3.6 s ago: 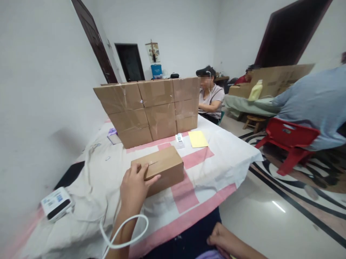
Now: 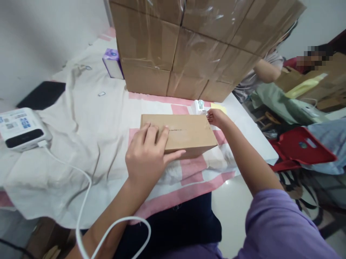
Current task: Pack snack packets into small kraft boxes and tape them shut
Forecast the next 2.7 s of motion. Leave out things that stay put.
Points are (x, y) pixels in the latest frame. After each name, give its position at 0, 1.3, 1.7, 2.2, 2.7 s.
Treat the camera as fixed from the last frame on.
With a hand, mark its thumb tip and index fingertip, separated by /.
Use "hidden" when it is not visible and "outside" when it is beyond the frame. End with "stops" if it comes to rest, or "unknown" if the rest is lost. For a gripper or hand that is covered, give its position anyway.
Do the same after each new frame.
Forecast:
right hand: (206, 115)/(208, 113) (199, 125)/(199, 111) (200, 128)/(203, 111) (211, 139)/(201, 127) (216, 146)/(202, 132)

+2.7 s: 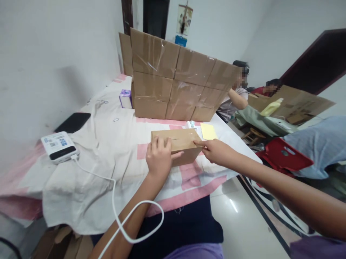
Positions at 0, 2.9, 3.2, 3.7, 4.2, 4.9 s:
small kraft box: hidden (117, 87) (115, 87) (106, 69) (175, 128) (214, 140)
purple packet: (126, 99) hidden (110, 93) (92, 79) (104, 106) (188, 117)
right hand: (204, 149)/(194, 141) (107, 85)/(113, 81) (106, 83)/(111, 83) (104, 62)/(110, 64) (199, 119)/(199, 122) (209, 137)/(208, 108)

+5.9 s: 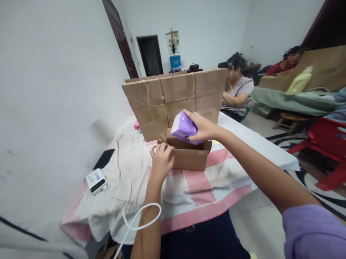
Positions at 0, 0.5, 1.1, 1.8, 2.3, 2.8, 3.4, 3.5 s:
small kraft box: (188, 153) (188, 160) (185, 157) (186, 161) (187, 168) (183, 167) stops
purple packet: (184, 127) (179, 153) (178, 155) (187, 161) (187, 161) hidden hidden hidden
left hand: (172, 155)/(176, 150) (175, 168)/(180, 166) (174, 170)/(179, 168) (175, 171)/(179, 169) (176, 171)/(171, 161) unknown
right hand: (188, 139)/(184, 110) (185, 162)/(172, 144) (186, 160)/(177, 152) (184, 154)/(184, 149) (218, 154)/(198, 148) (199, 158)/(202, 140) (197, 148)/(193, 144) (199, 148)/(195, 147)

